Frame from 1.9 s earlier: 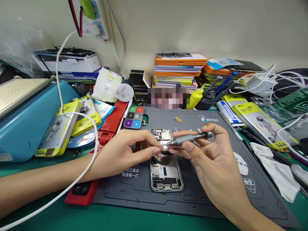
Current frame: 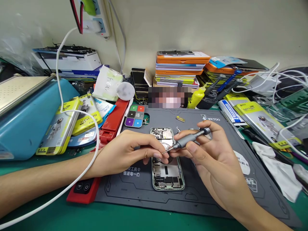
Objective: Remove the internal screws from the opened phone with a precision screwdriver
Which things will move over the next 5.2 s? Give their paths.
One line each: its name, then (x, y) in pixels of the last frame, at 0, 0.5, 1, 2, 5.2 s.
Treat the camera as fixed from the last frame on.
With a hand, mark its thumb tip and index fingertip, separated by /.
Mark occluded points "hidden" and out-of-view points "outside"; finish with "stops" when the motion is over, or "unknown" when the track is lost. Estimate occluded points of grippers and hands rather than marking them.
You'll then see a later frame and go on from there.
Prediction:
gray precision screwdriver: (190, 138) (189, 138) (187, 138) (204, 119) (181, 125)
left hand: (162, 153)/(168, 159) (162, 154)/(169, 160) (163, 155)/(169, 161) (163, 165)/(164, 169) unknown
right hand: (189, 138)/(199, 126) (189, 138)/(197, 125) (188, 138)/(194, 123) (194, 126)/(215, 96) (183, 130)/(183, 107)

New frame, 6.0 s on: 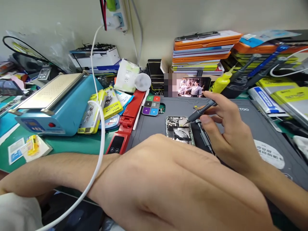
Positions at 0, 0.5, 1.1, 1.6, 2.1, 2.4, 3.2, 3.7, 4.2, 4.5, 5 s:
gray precision screwdriver: (200, 112) (196, 114) (193, 113) (218, 109) (208, 121) (205, 124) (205, 123) (205, 122) stops
right hand: (202, 118)/(203, 93) (194, 119)/(195, 97) (199, 116)/(190, 95) (207, 118)/(226, 88) (210, 120)/(216, 99) (205, 126)/(212, 102) (204, 125)/(213, 107) (203, 124)/(214, 109) (204, 122)/(214, 107) stops

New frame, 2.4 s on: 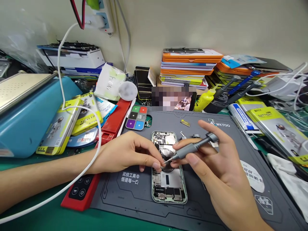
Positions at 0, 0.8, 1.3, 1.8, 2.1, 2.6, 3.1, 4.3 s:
left hand: (162, 166)/(165, 166) (162, 164)/(166, 166) (163, 163)/(164, 164) (163, 157)/(164, 161) (162, 156)/(165, 161) (163, 162)/(165, 160) (162, 161)/(167, 159) (162, 163)/(165, 163)
right hand: (191, 150)/(198, 123) (190, 149)/(199, 129) (189, 148)/(200, 131) (190, 146)/(201, 129) (191, 145)/(202, 128) (190, 144)/(199, 128) (192, 143)/(199, 125) (189, 146)/(198, 127)

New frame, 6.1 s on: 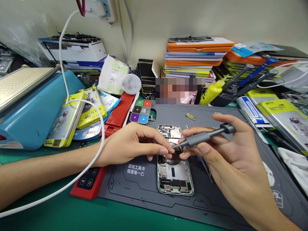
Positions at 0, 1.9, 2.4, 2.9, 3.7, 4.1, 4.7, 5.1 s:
gray precision screwdriver: (203, 137) (181, 185) (180, 188) (179, 193) (179, 192) (178, 188) (186, 181) (184, 177)
left hand: (170, 151)/(175, 154) (166, 142)/(164, 155) (167, 142)/(164, 156) (168, 143)/(164, 157) (150, 148)/(143, 159) (148, 150)/(139, 159) stops
right hand: (199, 141)/(213, 118) (191, 194)/(181, 174) unknown

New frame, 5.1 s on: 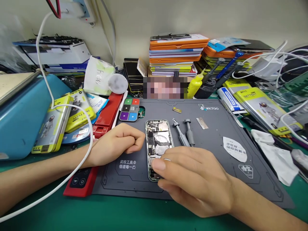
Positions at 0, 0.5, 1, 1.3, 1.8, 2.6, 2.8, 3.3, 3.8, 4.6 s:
gray precision screwdriver: (166, 161) (164, 166) (162, 170) (162, 170) (194, 118) (192, 121) (192, 121) (193, 121) (193, 119) (189, 117)
left hand: (135, 144)/(127, 152) (138, 145)/(130, 153) (139, 146)/(132, 155) (140, 145)/(133, 156) (154, 157)/(162, 159) (154, 162)/(157, 165) (154, 160)/(156, 164) (154, 160)/(152, 162) (161, 180)/(147, 165) (159, 176)/(147, 168)
right hand: (168, 176)/(151, 165) (172, 179)/(151, 165) (170, 177)/(149, 165) (170, 176)/(151, 164) (197, 116)/(199, 95) (194, 114)/(194, 98) (193, 115)/(194, 98) (196, 114)/(194, 99) (195, 112)/(198, 97) (184, 119)/(201, 93)

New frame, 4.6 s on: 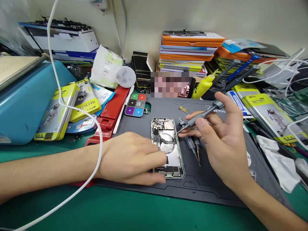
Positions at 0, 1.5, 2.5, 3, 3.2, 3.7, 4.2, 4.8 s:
gray precision screwdriver: (200, 117) hidden (189, 144) (179, 170) (171, 170) (174, 168) (177, 166) (197, 147)
left hand: (164, 174)/(152, 164) (157, 146)/(155, 146) (159, 158)/(162, 156) (159, 152)/(155, 159) (158, 150)/(155, 156) (159, 150)/(156, 154) (160, 156)/(158, 158) (160, 158)/(161, 160)
right hand: (196, 118)/(216, 94) (174, 203)/(149, 190) (190, 150)/(203, 121) (177, 176)/(180, 150) (171, 178)/(165, 156) (171, 198)/(148, 191) (173, 169)/(169, 145) (189, 152)/(203, 123)

